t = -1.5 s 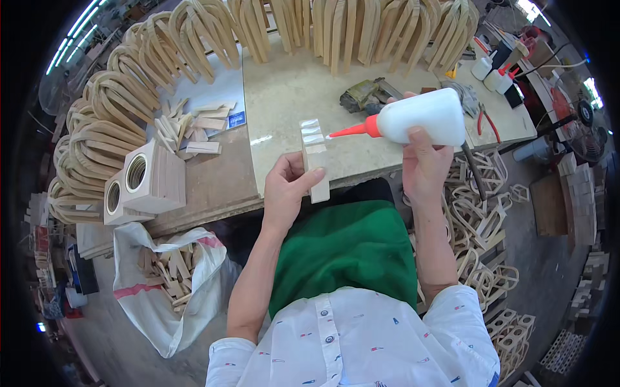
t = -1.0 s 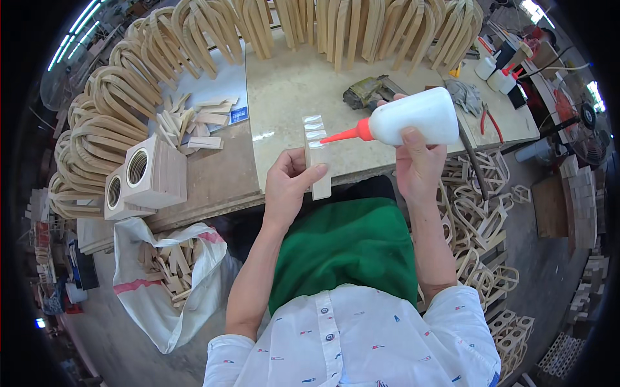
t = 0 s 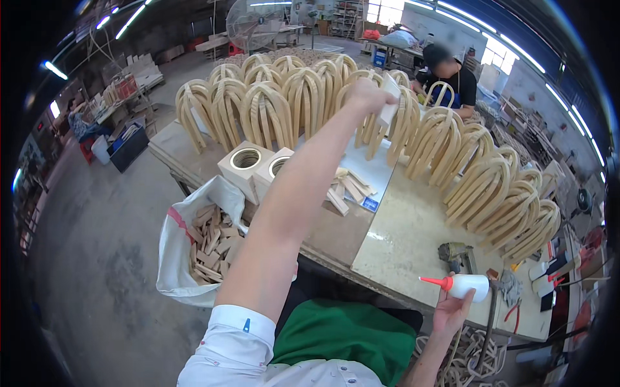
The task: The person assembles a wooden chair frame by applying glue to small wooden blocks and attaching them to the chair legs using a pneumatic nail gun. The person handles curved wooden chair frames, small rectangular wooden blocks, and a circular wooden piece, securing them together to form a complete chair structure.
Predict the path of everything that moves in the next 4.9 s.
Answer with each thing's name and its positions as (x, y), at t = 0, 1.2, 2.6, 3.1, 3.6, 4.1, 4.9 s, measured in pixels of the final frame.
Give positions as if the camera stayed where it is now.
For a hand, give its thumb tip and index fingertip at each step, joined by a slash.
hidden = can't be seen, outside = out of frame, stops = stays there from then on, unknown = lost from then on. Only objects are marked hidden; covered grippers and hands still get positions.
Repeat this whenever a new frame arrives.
white glue bottle with red nozzle: (467, 286) (457, 289) (477, 278) (467, 281) (468, 288) (469, 289) (464, 285)
stack of small wooden slats: (388, 101) (365, 246) (410, 237) (409, 245) (405, 246) (403, 242) (402, 248)
left hand: (386, 97)/(368, 94) (366, 250)/(363, 246) (415, 230)/(410, 234) (411, 235)/(410, 238) (408, 237)/(407, 239) (406, 231)/(403, 242) (406, 237)/(403, 250)
right hand: (473, 291)/(468, 277) (464, 294)/(460, 280) (477, 282)/(484, 266) (461, 286)/(476, 266) (455, 292)/(477, 271) (464, 292)/(479, 277) (451, 288)/(469, 274)

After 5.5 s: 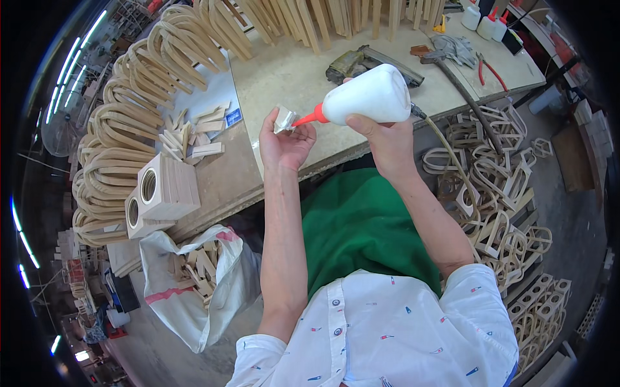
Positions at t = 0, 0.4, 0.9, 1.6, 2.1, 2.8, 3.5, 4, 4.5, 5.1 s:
white glue bottle with red nozzle: (364, 97) (362, 96) (375, 93) (362, 97) (359, 99) (376, 91) (367, 98) (444, 91) (462, 80) (446, 85)
stack of small wooden slats: (285, 120) (285, 120) (282, 125) (281, 122) (284, 120) (281, 123) (281, 122) (231, 171) (224, 186) (228, 182)
left hand: (273, 109)/(289, 115) (274, 109)/(290, 117) (269, 113)/(283, 121) (267, 112)/(285, 119) (272, 109)/(288, 117) (267, 115)/(281, 120) (265, 113)/(280, 117) (222, 167)/(228, 160) (214, 186)/(220, 180) (224, 186)/(223, 181)
right hand: (346, 117)/(355, 90) (342, 117)/(352, 88) (352, 112)/(363, 86) (341, 118)/(354, 87) (337, 122)/(350, 90) (356, 107)/(366, 86) (362, 103)/(360, 89) (451, 83)/(438, 84) (456, 78)/(458, 77) (440, 89)/(449, 84)

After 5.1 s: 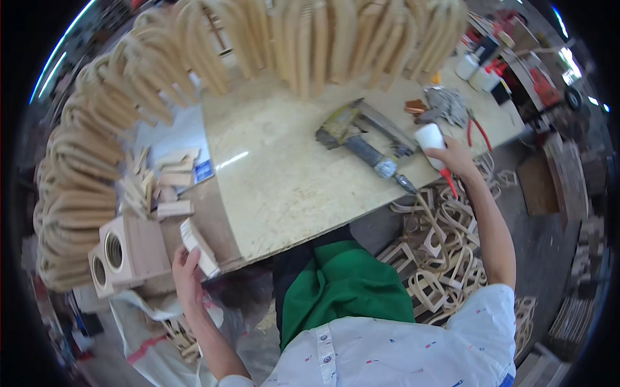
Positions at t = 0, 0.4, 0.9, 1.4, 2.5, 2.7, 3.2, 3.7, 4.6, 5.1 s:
nested stack of arched wooden frames: (223, 44) (223, 44) (223, 44) (223, 44) (207, 35) (205, 41) (221, 70) (226, 71) (229, 85) (229, 85)
arched four-legged wooden frame: hidden hidden hidden hidden hidden hidden hidden hidden (234, 59) outside
left hand: (194, 251)/(192, 241) (203, 242)/(201, 234) (202, 247)/(196, 241) (261, 134)/(249, 120) (223, 72)/(198, 69) (222, 79)/(200, 79) (251, 121)/(222, 115) (257, 136)/(235, 127) (211, 105)/(202, 101) (161, 26)/(152, 28)
right hand: (428, 152)/(436, 144) (433, 146)/(444, 130) (383, 174)/(383, 155) (333, 193)/(332, 185) (337, 200)/(335, 195) (338, 198)/(335, 195) (333, 193)/(332, 189) (331, 189)/(329, 186) unknown

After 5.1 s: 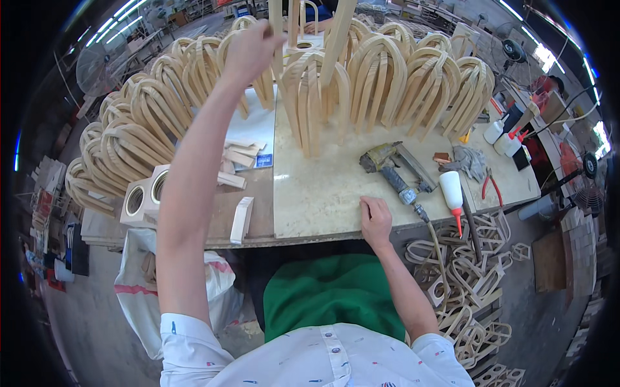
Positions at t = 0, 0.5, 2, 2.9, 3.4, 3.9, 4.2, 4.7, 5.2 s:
single small wooden slat: hidden hidden hidden hidden hidden (309, 266) (319, 258) (336, 212) (351, 203)
arched four-legged wooden frame: (308, 24) (304, 110) (345, 160) (336, 154) (330, 156) (328, 156) (328, 156) (317, 157) (315, 153)
left hand: (283, 39)/(273, 36) (289, 153)/(276, 148) (286, 167)/(282, 137) (246, 220)/(233, 210) (242, 219)/(231, 207) (321, 262)/(319, 242) (321, 251)/(320, 230) (312, 214)/(315, 202) (318, 215)/(321, 204)
right hand: (365, 204)/(364, 200) (361, 199)/(366, 184) (356, 212)/(361, 205) (351, 208)/(355, 201) (348, 207)/(353, 199) (333, 263)/(327, 252) (340, 254)/(335, 246) (350, 210)/(349, 207) (365, 203)/(364, 196)

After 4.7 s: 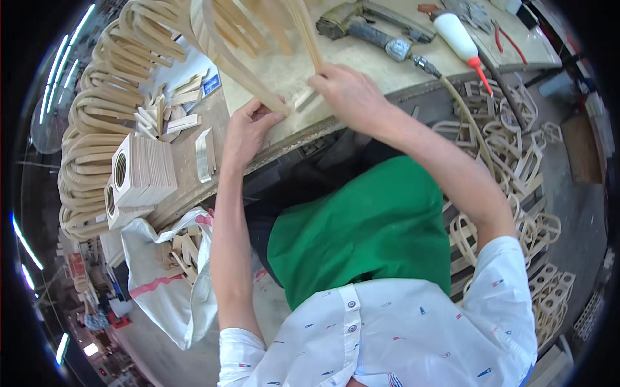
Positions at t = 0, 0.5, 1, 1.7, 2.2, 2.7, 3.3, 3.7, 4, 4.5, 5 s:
single small wooden slat: (307, 99) (325, 81) (310, 96) (305, 99) (303, 100) (305, 100) (320, 88) stops
arched four-legged wooden frame: (247, 44) (246, 41) (251, 42) (248, 40) (250, 38) (250, 34) (256, 33) (257, 41) (249, 43) stops
yellow-green pneumatic nail gun: (370, 27) (370, 27) (370, 27) (370, 27) (370, 27) (370, 27) (379, 25) (407, 74) (349, 150) stops
left hand: (281, 115)/(281, 99) (289, 113)/(289, 100) (293, 116)/(291, 101) (298, 116)/(294, 98) (297, 117)/(298, 99) (299, 117)/(295, 109) stops
right hand: (326, 90)/(323, 87) (342, 75)/(339, 68) (330, 91)/(325, 86) (319, 93)/(315, 87) (322, 96)/(314, 90) (318, 95)/(313, 88) (365, 31)/(366, 20) (404, 47)/(404, 59) (367, 132)/(353, 134) (358, 134)/(345, 132) (357, 138)/(344, 137)

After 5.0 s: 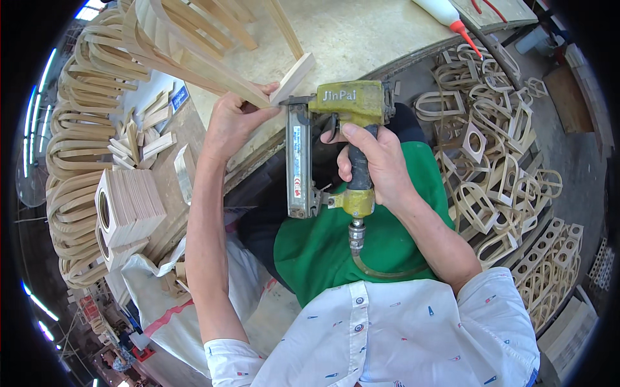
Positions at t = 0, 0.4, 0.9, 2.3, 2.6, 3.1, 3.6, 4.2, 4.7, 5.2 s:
arched four-legged wooden frame: (208, 44) (208, 43) (208, 45) (201, 48) (201, 49) (197, 53) (195, 48) (193, 48) (194, 52) (189, 58)
yellow-green pneumatic nail gun: (339, 143) (337, 143) (337, 143) (380, 90) (369, 41) (356, 26) (367, 9) stops
left hand: (274, 112)/(271, 104) (274, 114)/(271, 105) (272, 115)/(272, 102) (284, 80)/(279, 57) (287, 88)/(284, 62) (291, 89)/(290, 64) (292, 84)/(287, 68) (288, 84)/(288, 70) (288, 87)/(289, 69) (282, 90)/(285, 74)
right hand: (348, 125)/(333, 127) (347, 125)/(332, 126) (347, 126)/(332, 128) (397, 69)/(378, 69) (373, 15)/(368, 31) (334, 15)/(334, 1) (286, 49)/(297, 43) (286, 49)/(294, 43) (309, 59)/(290, 52) (300, 61)/(303, 53)

